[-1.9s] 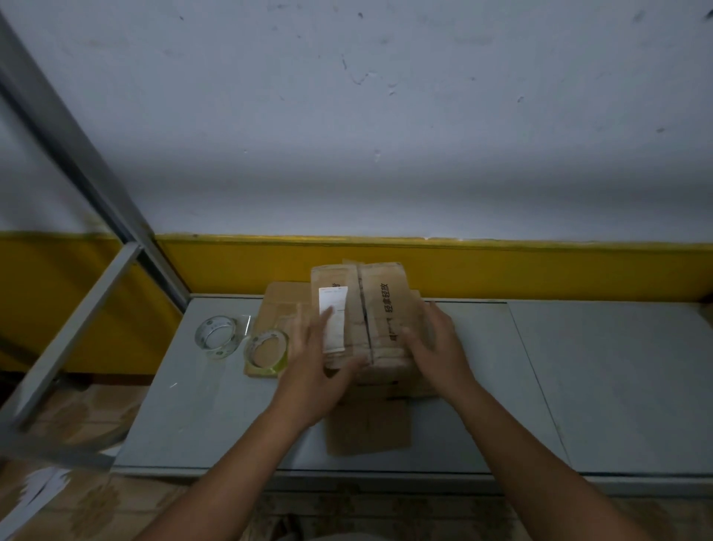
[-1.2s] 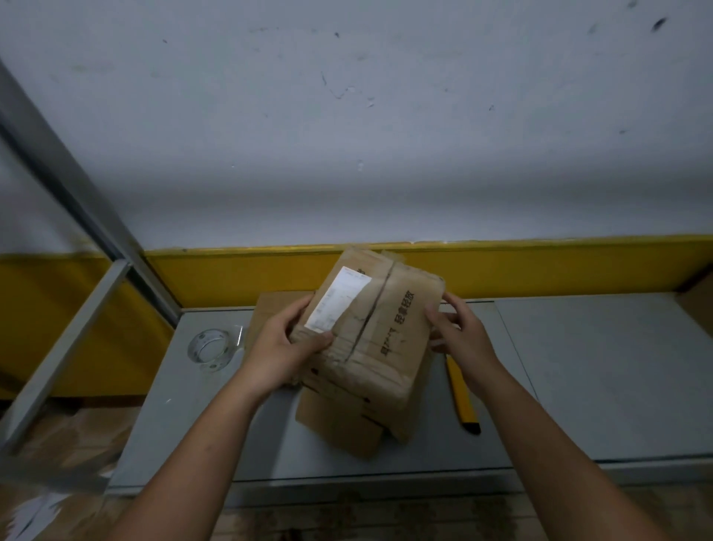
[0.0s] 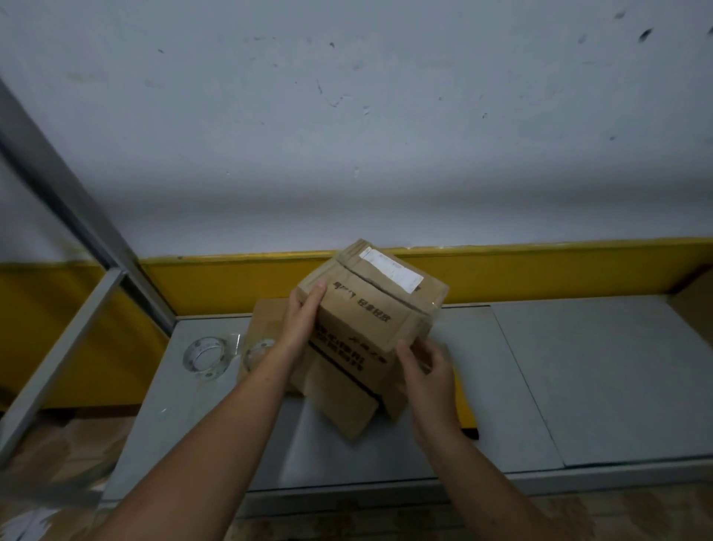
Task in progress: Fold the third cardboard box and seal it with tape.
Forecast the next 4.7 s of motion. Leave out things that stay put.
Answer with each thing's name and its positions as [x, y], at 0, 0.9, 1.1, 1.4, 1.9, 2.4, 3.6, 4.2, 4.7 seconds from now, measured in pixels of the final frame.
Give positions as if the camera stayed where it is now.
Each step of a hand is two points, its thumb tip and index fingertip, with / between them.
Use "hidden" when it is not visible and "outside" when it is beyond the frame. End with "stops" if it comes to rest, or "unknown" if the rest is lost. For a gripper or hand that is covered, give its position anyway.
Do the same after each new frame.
cardboard box with white label and black printing: [368, 323] [338, 346] stops
yellowish tape roll: [260, 355] [277, 303] [265, 308] [265, 308] [265, 308] [268, 306] [324, 291] [295, 337] [264, 383]
left hand: [324, 280]/[312, 281] [299, 299]/[294, 291] [343, 402]/[344, 379] [350, 402]/[344, 383] [310, 355]/[304, 335] [269, 327]/[279, 304] [326, 317]/[335, 308] [333, 337]/[326, 345] [294, 375]/[249, 398]
right hand: [401, 340]/[407, 335] [358, 384]/[367, 344] [356, 396]/[355, 379] [353, 398]/[354, 380] [350, 403]/[354, 380] [349, 359]/[348, 356] [351, 303]/[354, 280] [378, 320]/[370, 326] [400, 355]/[392, 356]

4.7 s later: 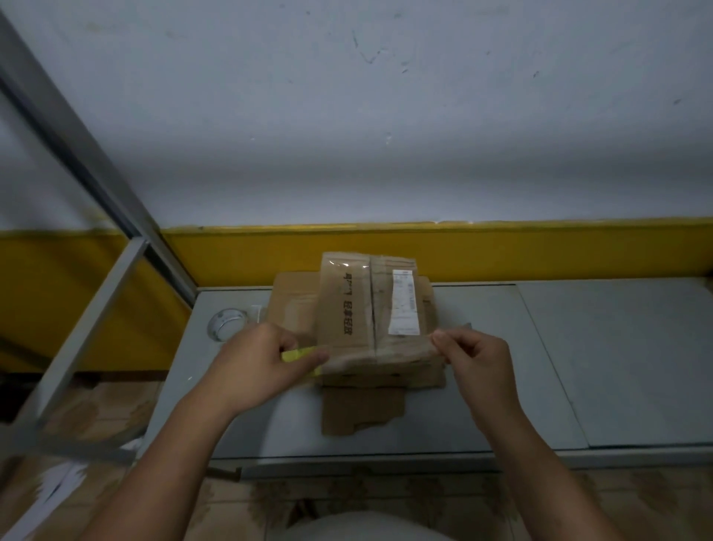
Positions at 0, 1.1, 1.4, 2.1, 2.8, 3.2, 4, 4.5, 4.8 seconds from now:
cardboard box with white label and black printing: [373, 321] [373, 321] [373, 321] [395, 326] stops
yellowish tape roll: [295, 357] [275, 360] [292, 363] [341, 377] [339, 379] [335, 387] hidden hidden hidden
yellow utility knife: [477, 358] [477, 358] [477, 358] [477, 358] [501, 352] [398, 371] [365, 391] [373, 400] [374, 407]
left hand: [326, 351]/[280, 372] [299, 356]/[259, 374] [314, 360]/[295, 374] [359, 370]/[355, 372] [361, 375]/[355, 380] [355, 373]/[355, 379] [349, 372]/[344, 379] [351, 372]/[350, 378] [351, 373]/[350, 381]
right hand: [434, 334]/[427, 334] [439, 352]/[434, 362] [432, 355]/[429, 367] [464, 334]/[451, 346] [495, 365]/[494, 385] [404, 399]/[402, 424] [379, 405]/[386, 437] [388, 412]/[396, 445] [386, 417]/[391, 446]

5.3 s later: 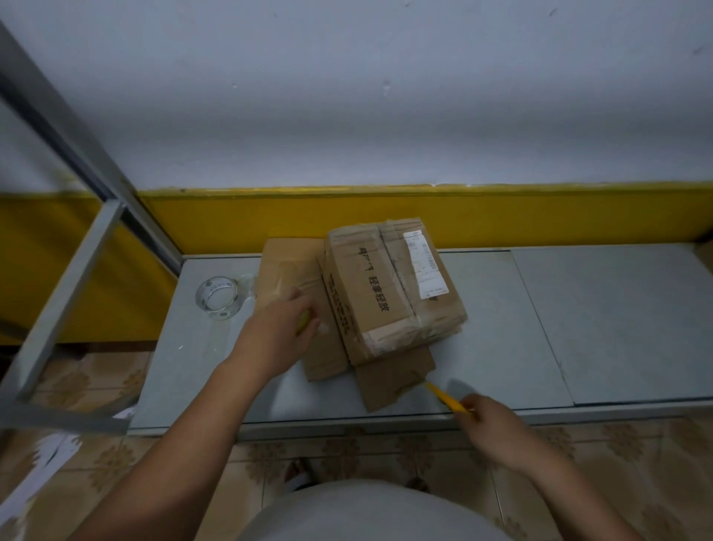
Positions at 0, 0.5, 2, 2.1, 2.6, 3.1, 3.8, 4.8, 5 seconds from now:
cardboard box with white label and black printing: [392, 293] [392, 293] [392, 293] [392, 293] [381, 296] [375, 297] stops
yellowish tape roll: [302, 320] [286, 316] hidden [256, 354] stops
yellow utility knife: [448, 399] [485, 338] [539, 344] stops
left hand: [317, 318]/[316, 317] [315, 328]/[318, 322] [297, 355]/[291, 341] [306, 347]/[305, 343] [356, 342]/[330, 345] [341, 353]/[314, 359] [338, 344]/[310, 352] [352, 348]/[359, 326] [338, 346]/[349, 328]
right hand: [454, 410]/[459, 425] [474, 364]/[484, 363] [475, 296]/[463, 293] [469, 298]/[459, 292] [439, 333]/[444, 305] [436, 347]/[443, 335] [429, 341]/[444, 337] [428, 335]/[427, 310] [435, 338]/[431, 317]

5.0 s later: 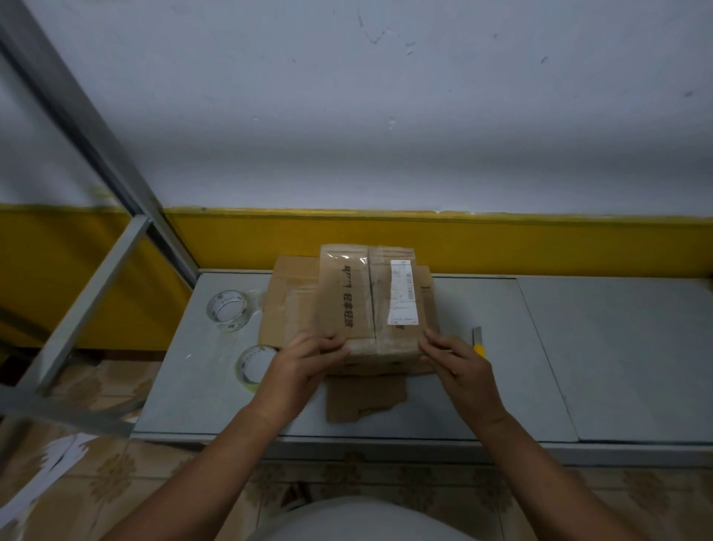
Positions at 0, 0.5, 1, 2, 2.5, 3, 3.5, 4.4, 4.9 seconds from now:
cardboard box with white label and black printing: [373, 311] [377, 308] [366, 286] [382, 272] [361, 297] [376, 281] [389, 294] [393, 321] [466, 322]
left hand: [334, 361]/[346, 344] [334, 356]/[314, 301] [334, 299]/[317, 274] [337, 284]/[324, 276] [316, 327]/[319, 322] [318, 312]/[330, 295] [304, 292]/[323, 293] [348, 316]/[352, 305] [410, 282]/[422, 278]
right hand: [431, 360]/[427, 338] [434, 343]/[433, 325] [415, 304]/[423, 276] [349, 353]/[355, 307] [395, 342]/[401, 318] [393, 319]/[421, 289] [410, 349]/[433, 308] [446, 338]/[447, 312] [572, 322]/[592, 316]

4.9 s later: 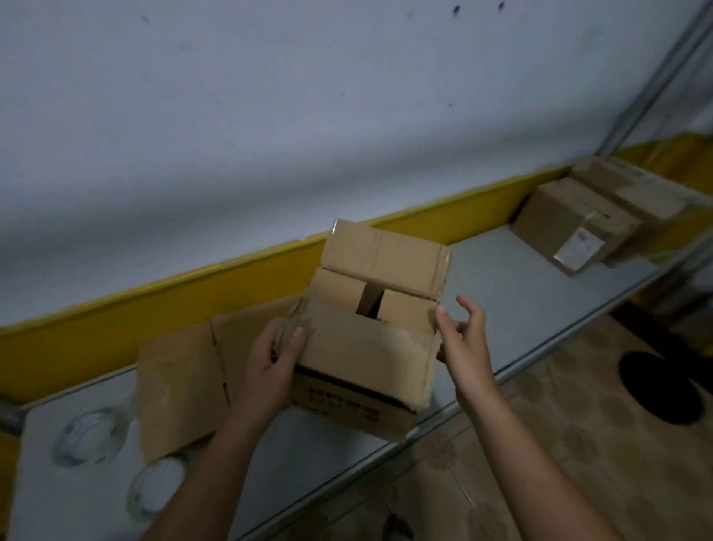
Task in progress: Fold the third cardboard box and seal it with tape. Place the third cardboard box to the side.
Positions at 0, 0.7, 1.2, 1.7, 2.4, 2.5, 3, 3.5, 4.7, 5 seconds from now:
cardboard box with white label and black printing: [365, 340] [593, 350] outside [665, 226] [563, 229] [562, 228] [567, 219] [590, 208] hidden hidden
left hand: [302, 327]/[312, 317] [554, 294]/[547, 280] [697, 253]/[666, 242] [616, 203]/[601, 184] [524, 214]/[498, 214] [523, 213]/[500, 217] [556, 223]/[528, 208] [572, 213]/[546, 203] [535, 529]/outside outside
right hand: [443, 307]/[454, 295] [667, 358]/[679, 351] outside outside [593, 245]/[603, 227] [592, 250]/[599, 228] [587, 251]/[590, 225] [626, 225]/[629, 208] [530, 491]/[457, 450] [389, 532]/[319, 485]

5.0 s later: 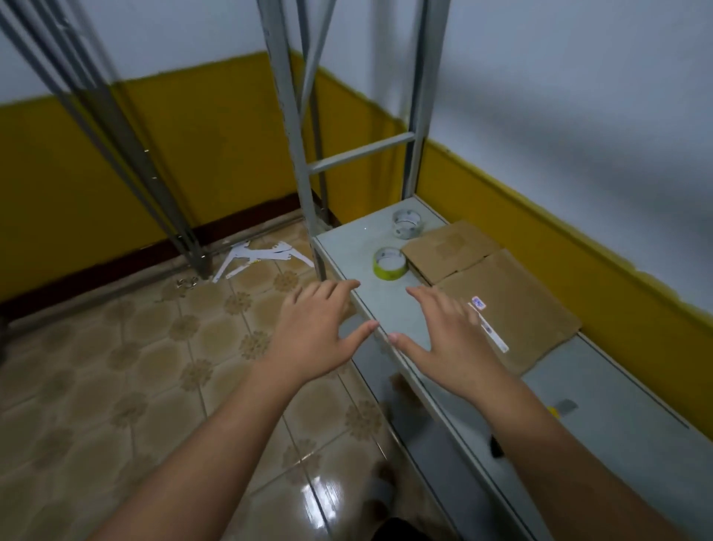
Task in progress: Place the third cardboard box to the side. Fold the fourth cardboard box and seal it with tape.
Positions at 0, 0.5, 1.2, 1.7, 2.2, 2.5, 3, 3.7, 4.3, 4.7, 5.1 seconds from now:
cardboard box with barcode strip and small sticker: [491, 292] [491, 292] [482, 312] [492, 296] [498, 270] [494, 263] [504, 288] [494, 294] [496, 287] [489, 295] [489, 287]
left hand: [378, 317]/[358, 281] [418, 251]/[420, 226] [424, 269]/[448, 257] [445, 223]/[458, 225] [458, 181]/[467, 181] [459, 179]/[470, 179] [456, 200]/[478, 184] [457, 180]/[469, 182] [451, 220]/[471, 186] [447, 225]/[482, 173] [449, 215]/[480, 179]
right hand: [394, 328]/[411, 282] [437, 253]/[456, 242] [467, 324]/[495, 307] [498, 310]/[521, 292] [518, 246]/[537, 251] [530, 235]/[530, 244] [560, 224]/[558, 239] [553, 251]/[576, 251] [524, 254]/[564, 256] [531, 275]/[575, 243] [477, 282]/[542, 258]

